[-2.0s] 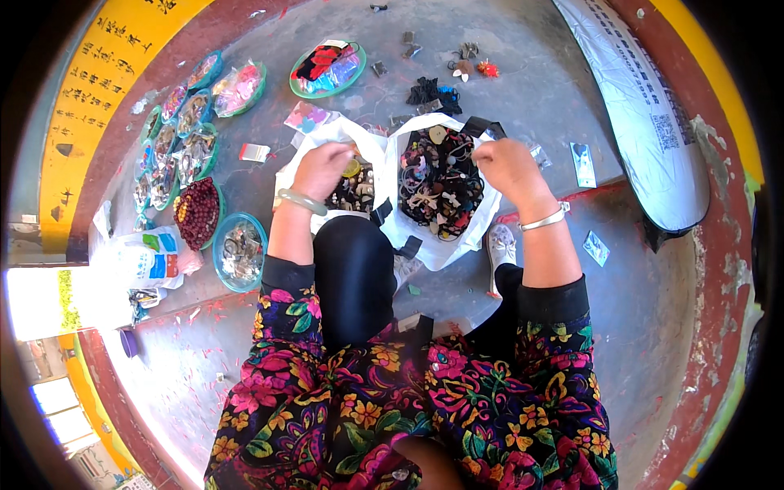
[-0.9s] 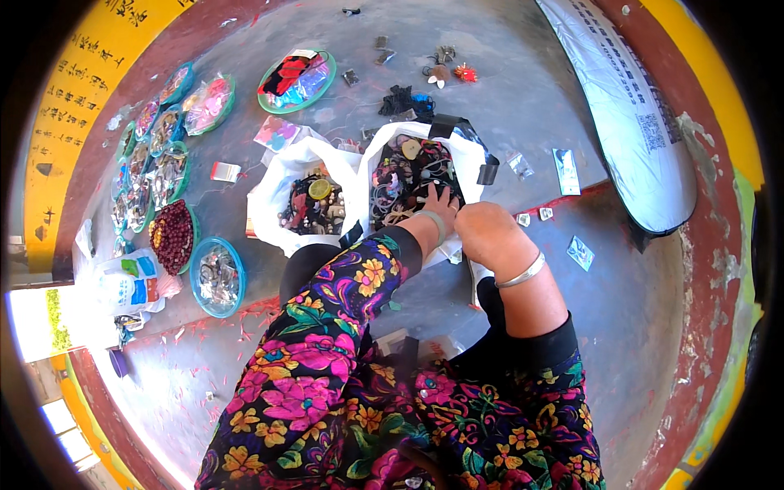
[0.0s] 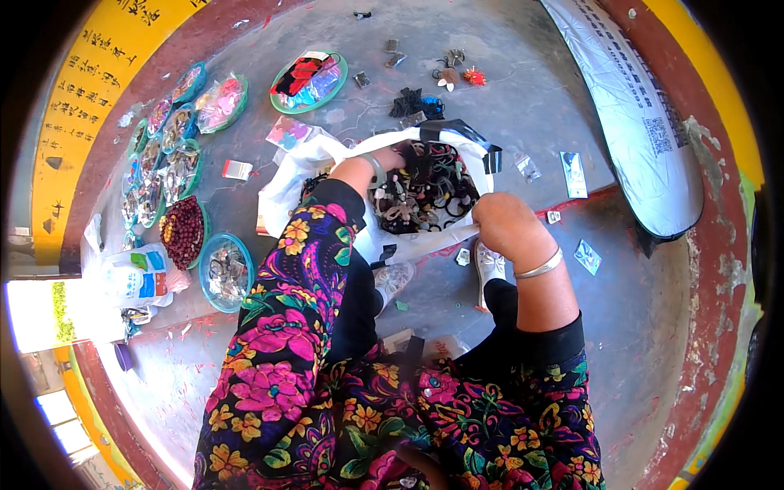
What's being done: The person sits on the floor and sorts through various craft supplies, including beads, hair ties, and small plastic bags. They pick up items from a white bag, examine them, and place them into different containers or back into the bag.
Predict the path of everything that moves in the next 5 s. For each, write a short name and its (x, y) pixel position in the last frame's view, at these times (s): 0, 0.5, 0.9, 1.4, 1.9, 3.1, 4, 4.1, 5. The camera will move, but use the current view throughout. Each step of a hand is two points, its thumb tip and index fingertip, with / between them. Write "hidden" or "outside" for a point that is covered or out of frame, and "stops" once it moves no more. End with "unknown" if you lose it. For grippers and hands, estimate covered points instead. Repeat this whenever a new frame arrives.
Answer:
left hand: (405, 164)/(412, 153) (405, 165)/(419, 157) (386, 160)/(398, 153) (453, 210)/(469, 199) (468, 162)/(468, 163) (374, 174)/(370, 172) (402, 164)/(411, 160) (405, 168)/(414, 164) (413, 193)/(414, 179)

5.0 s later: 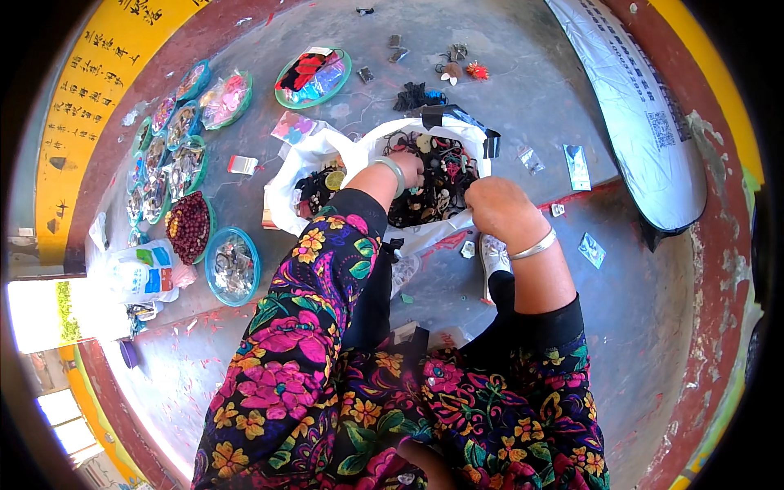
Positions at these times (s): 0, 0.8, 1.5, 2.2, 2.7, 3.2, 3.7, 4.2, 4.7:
left hand: (416, 186)/(417, 172) (420, 200)/(422, 186) (411, 136)/(416, 138) (401, 152)/(409, 134) (409, 142)/(415, 136) (416, 157)/(421, 149) (430, 205)/(444, 201) (435, 199)/(438, 195) (424, 136)/(424, 137)
right hand: (479, 205)/(477, 206) (476, 208)/(473, 209) (475, 209)/(474, 209) (477, 207)/(475, 208) (477, 207)/(475, 209) (481, 209)/(479, 210) (493, 222)/(487, 223) (491, 219)/(488, 219) (482, 219)/(478, 218)

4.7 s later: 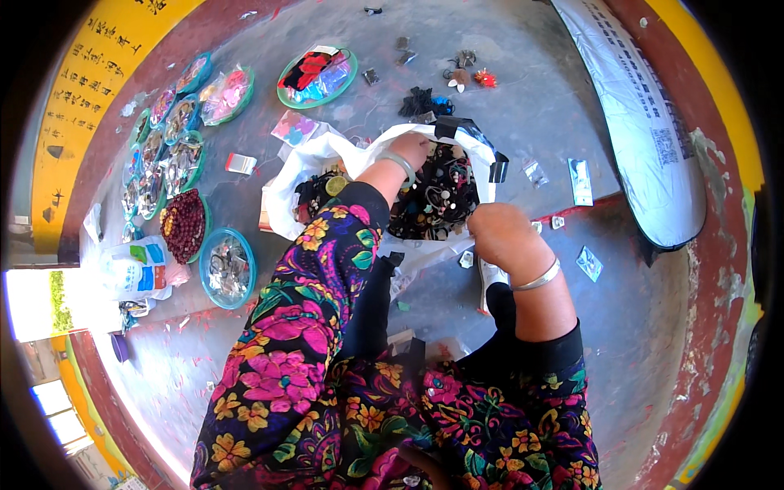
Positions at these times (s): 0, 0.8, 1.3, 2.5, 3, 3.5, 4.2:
left hand: (428, 145)/(427, 145) (425, 165)/(423, 163) (410, 161)/(412, 156) (336, 156)/(340, 158) (426, 160)/(422, 151) (425, 177)/(420, 175) (430, 154)/(429, 152)

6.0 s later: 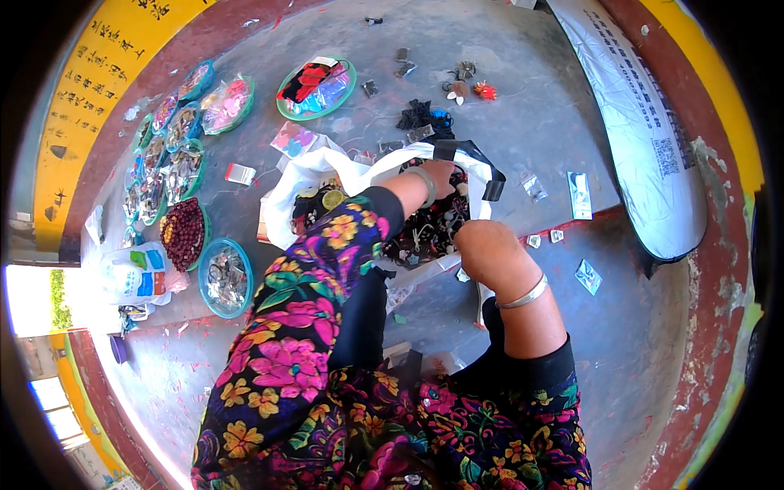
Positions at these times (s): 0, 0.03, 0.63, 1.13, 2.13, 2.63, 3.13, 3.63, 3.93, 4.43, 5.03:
small bundle of black hair ties: hidden hidden hidden hidden hidden hidden hidden (422, 206) (437, 186) (413, 143) (382, 95)
left hand: (453, 191)/(451, 175) (455, 191)/(453, 174) (456, 216)/(456, 188) (459, 230)/(468, 203) (385, 277)/(410, 253) (438, 301)/(441, 290) (451, 309)/(454, 302) (448, 314)/(449, 309) (447, 315)/(449, 310) (447, 314)/(447, 311) (451, 317)/(454, 314)
right hand: (473, 249)/(469, 248) (473, 249)/(468, 248) (472, 251)/(468, 251) (472, 247)/(470, 246) (485, 240)/(486, 243) (474, 224)/(475, 226) (445, 191)/(439, 180) (428, 210)/(428, 194) (424, 199)/(424, 190) (422, 209)/(425, 208) (431, 234)/(441, 204)

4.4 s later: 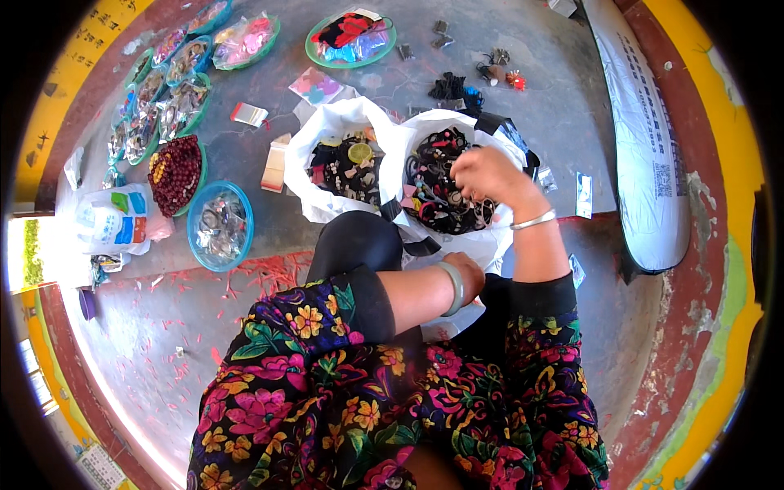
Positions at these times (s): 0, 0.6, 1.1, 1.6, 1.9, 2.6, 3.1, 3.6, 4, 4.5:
small bundle of black hair ties: (462, 112) (441, 59) stops
pink hair tie: hidden hidden hidden hidden hidden hidden hidden hidden (406, 195) (446, 175)
tangled clump of dark hair ties: hidden (437, 178) (458, 170) (461, 183) hidden hidden hidden hidden hidden hidden
left hand: (465, 284)/(462, 282) (468, 288)/(469, 286) (471, 283)/(467, 282) (470, 282)/(468, 281) (468, 281)/(468, 279) (468, 281)/(468, 279) (469, 285)/(474, 280) (468, 284)/(468, 281) (473, 287)/(484, 278) (463, 290)/(465, 288)
right hand: (463, 177)/(463, 177) (448, 204)/(460, 176) (472, 157)/(470, 157) (482, 154)/(477, 168) (493, 159)/(488, 164) (481, 167)/(481, 160) (425, 199)/(414, 192) (490, 175)/(488, 174) (407, 205)/(413, 196) (451, 186)/(435, 165)

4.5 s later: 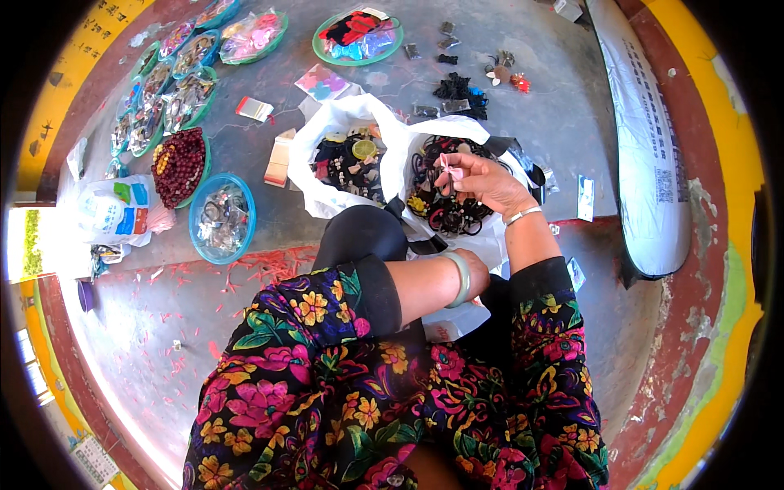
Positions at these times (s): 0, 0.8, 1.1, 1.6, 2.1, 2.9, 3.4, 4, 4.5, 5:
white bag of hair ties with black handles: (457, 184) (463, 180) (462, 183) (456, 183) (457, 184) (460, 185) (463, 178) (471, 174) (477, 186) (484, 177)
yellow hair tie bundle: hidden (411, 204) (427, 201) (449, 190) (458, 165) (506, 63) (486, 88) stops
left hand: (464, 288)/(466, 287) (440, 270)/(445, 258) (439, 280)/(446, 269) (447, 275)/(448, 271) (444, 281)/(452, 269) (451, 278)/(450, 277) (454, 279)/(453, 280) (453, 279)/(453, 281) (459, 275)/(457, 277) (463, 276)/(461, 278)
right hand: (455, 183)/(440, 163) (422, 202)/(418, 200) (434, 197)/(429, 189) (465, 184)/(456, 178) (472, 170)/(470, 162) (490, 150)/(481, 146) (432, 222)/(420, 214) (475, 182)/(472, 176) (517, 176)/(520, 169) (440, 201)/(430, 190)

